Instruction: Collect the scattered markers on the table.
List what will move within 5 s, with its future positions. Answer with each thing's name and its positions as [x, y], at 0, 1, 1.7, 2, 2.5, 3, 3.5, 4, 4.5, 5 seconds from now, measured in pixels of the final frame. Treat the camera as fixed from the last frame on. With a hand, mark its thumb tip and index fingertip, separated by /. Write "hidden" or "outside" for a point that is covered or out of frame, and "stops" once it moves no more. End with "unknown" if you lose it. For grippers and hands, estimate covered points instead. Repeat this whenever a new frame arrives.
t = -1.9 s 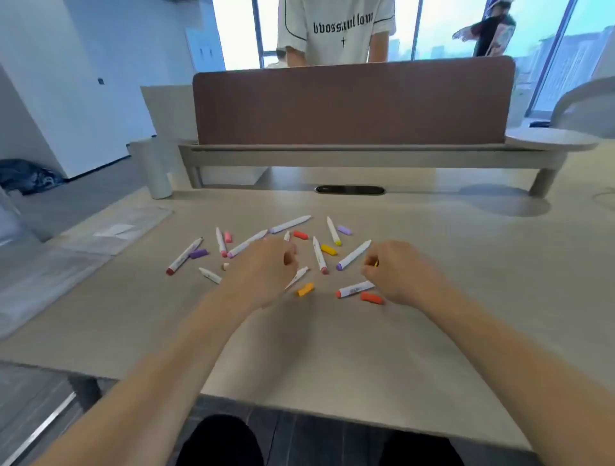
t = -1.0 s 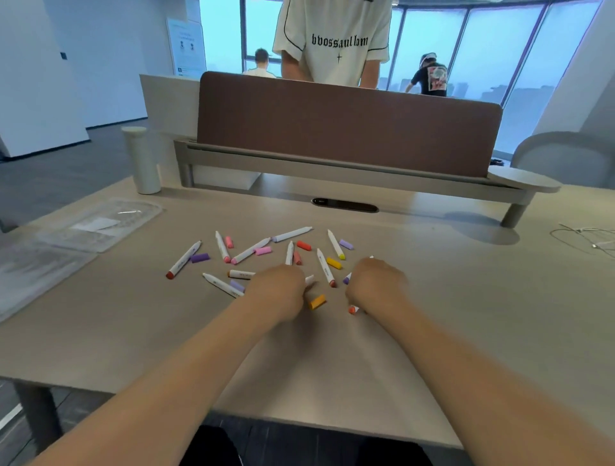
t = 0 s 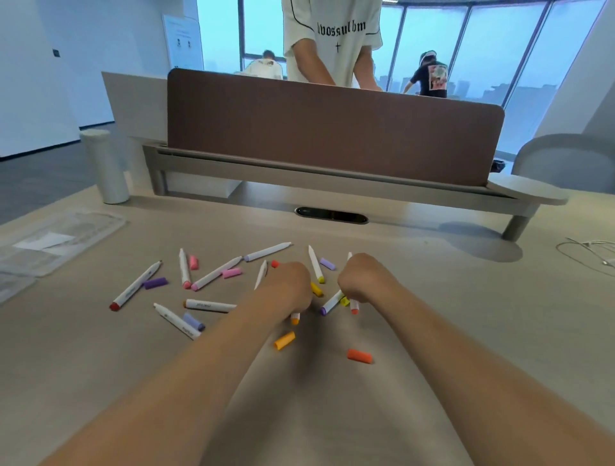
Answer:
white marker with red-orange end: [354, 300] [342, 280] hidden hidden hidden hidden hidden hidden hidden hidden
white marker with purple end: [334, 300] [328, 278] hidden hidden hidden hidden hidden hidden hidden hidden
white marker with lavender end: [261, 275] [257, 290] hidden hidden hidden hidden hidden hidden hidden hidden
white marker with pink end: [217, 273] [217, 273] [217, 273] [217, 273] [217, 273] [223, 261] hidden hidden hidden hidden
white marker with dark red end: [135, 285] [135, 285] [135, 285] [135, 285] [135, 285] [135, 285] [135, 285] [135, 285] [136, 285] [112, 293]
left hand: [296, 298]/[291, 293] [252, 263]/[252, 270] [257, 281]/[253, 286] [256, 266]/[250, 271] [201, 258]/[202, 253] [208, 271]/[204, 267] [207, 258]/[202, 256] [142, 254]/[136, 256] [137, 287]/[121, 288] [119, 285]/[106, 290]
right hand: [353, 282]/[338, 272] [333, 262]/[338, 274] [314, 263]/[320, 261] [304, 260]/[311, 261] [278, 244]/[278, 247] [266, 247]/[269, 246] [268, 264]/[269, 254] [204, 247]/[209, 252] [176, 262]/[180, 259] [176, 260]/[183, 266]

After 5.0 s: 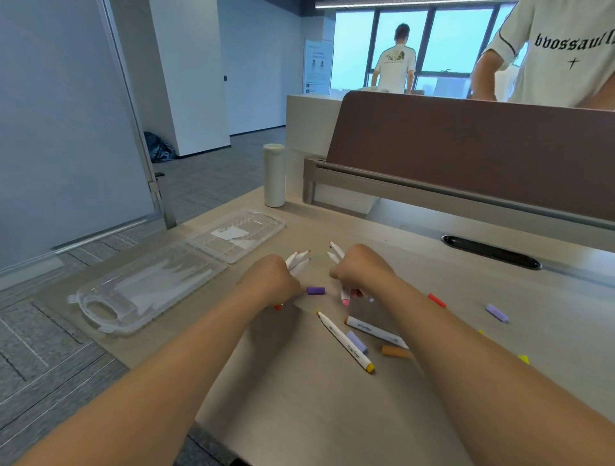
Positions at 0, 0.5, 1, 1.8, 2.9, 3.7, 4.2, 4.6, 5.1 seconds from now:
white marker with yellow end: [346, 342] [346, 342] [346, 342] [320, 356] hidden hidden hidden hidden hidden
left hand: [292, 287]/[284, 289] [314, 317]/[311, 315] [332, 333]/[350, 328] [324, 326]/[315, 318] [459, 306]/[437, 312] outside outside outside outside
right hand: [337, 274]/[345, 281] [385, 301]/[390, 300] [379, 317]/[391, 311] [381, 324]/[392, 323] [491, 312]/[505, 328] outside outside outside outside

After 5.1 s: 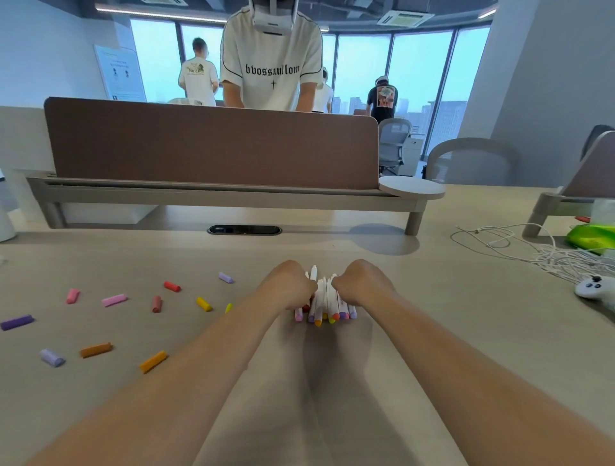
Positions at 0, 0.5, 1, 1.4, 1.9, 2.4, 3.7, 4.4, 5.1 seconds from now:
left hand: [306, 284]/[301, 294] [210, 312]/[211, 322] [159, 360]/[153, 353] [158, 339]/[180, 320] [201, 303]/[204, 288] [215, 297]/[205, 297] [152, 303]/[158, 290] [99, 294]/[113, 290] [108, 298]/[105, 297]
right hand: [345, 282]/[348, 295] [238, 316]/[247, 316] [219, 356]/[228, 348] [229, 310]/[220, 297] [240, 303]/[237, 284] [219, 266]/[230, 270] [205, 290]/[204, 279] [167, 281]/[179, 281] [144, 290]/[151, 290]

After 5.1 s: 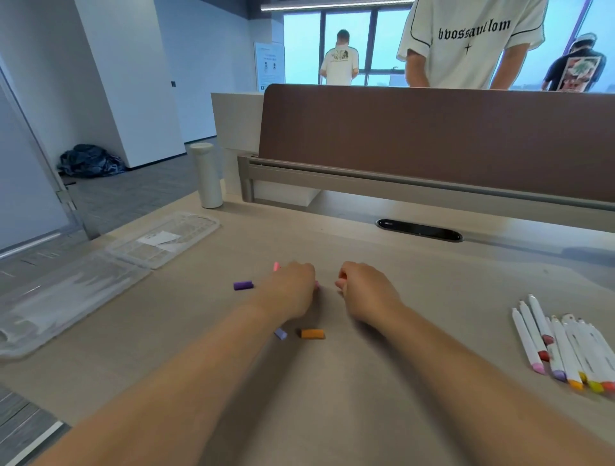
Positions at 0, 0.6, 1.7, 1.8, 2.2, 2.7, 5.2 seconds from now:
periwinkle marker cap: [281, 333] [281, 333] [241, 283] [229, 271] [248, 275] hidden hidden
left hand: [310, 280]/[305, 278] [276, 305]/[275, 297] [238, 278]/[246, 281] [229, 272]/[231, 275] [252, 281]/[248, 278] [247, 284]/[245, 285] [582, 419]/[562, 351]
right hand: [339, 279]/[343, 280] [306, 327]/[309, 315] [285, 279]/[282, 275] [285, 272]/[278, 275] [270, 263]/[279, 269] [284, 285]/[281, 284] [590, 404]/outside

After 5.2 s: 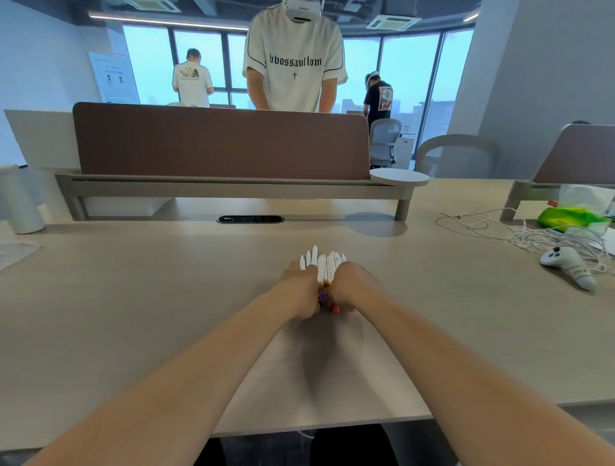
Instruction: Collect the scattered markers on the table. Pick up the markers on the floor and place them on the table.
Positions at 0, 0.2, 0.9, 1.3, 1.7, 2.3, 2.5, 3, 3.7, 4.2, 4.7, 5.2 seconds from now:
left hand: [318, 303]/[312, 270] [320, 299]/[314, 269] [259, 258]/[267, 249] [161, 304]/[175, 296] outside/[9, 465] outside outside outside outside outside outside outside
right hand: [325, 295]/[333, 299] [327, 302]/[328, 302] [279, 264]/[283, 271] [193, 296]/[196, 302] [13, 452]/[30, 458] outside outside outside outside outside outside outside

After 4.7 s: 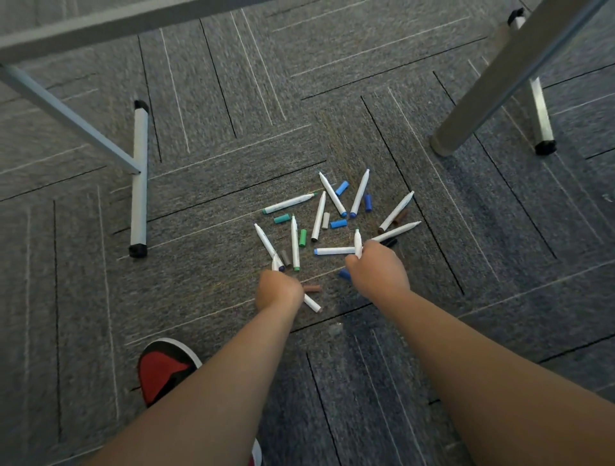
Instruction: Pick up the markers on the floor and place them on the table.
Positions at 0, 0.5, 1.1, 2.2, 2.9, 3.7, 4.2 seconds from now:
white marker with teal end: [358, 247] [341, 248] [334, 234] hidden hidden hidden hidden
white marker with beige end: [305, 298] [285, 295] [259, 235] hidden hidden hidden hidden
white marker with light blue end: [337, 251] [337, 251] [337, 251] [349, 221] hidden hidden hidden
white marker with green end: [295, 243] [295, 243] [295, 243] [295, 243] [296, 225] hidden hidden
white marker with black end: [319, 217] [319, 217] [319, 217] [319, 217] [319, 217] [325, 195] hidden
white marker with sea-green end: [287, 204] [287, 204] [287, 204] [287, 204] [287, 204] [296, 198] [303, 177]
left hand: [284, 278]/[280, 281] [285, 280]/[279, 291] [265, 244]/[259, 251] [286, 233]/[279, 239] [298, 235]/[293, 240] [280, 198]/[278, 198] [304, 183]/[293, 183]
right hand: [354, 253]/[360, 261] [346, 258]/[348, 259] [329, 237]/[344, 245] [341, 221]/[346, 233] [332, 221]/[331, 222] [317, 207]/[322, 215] [363, 192]/[362, 196]

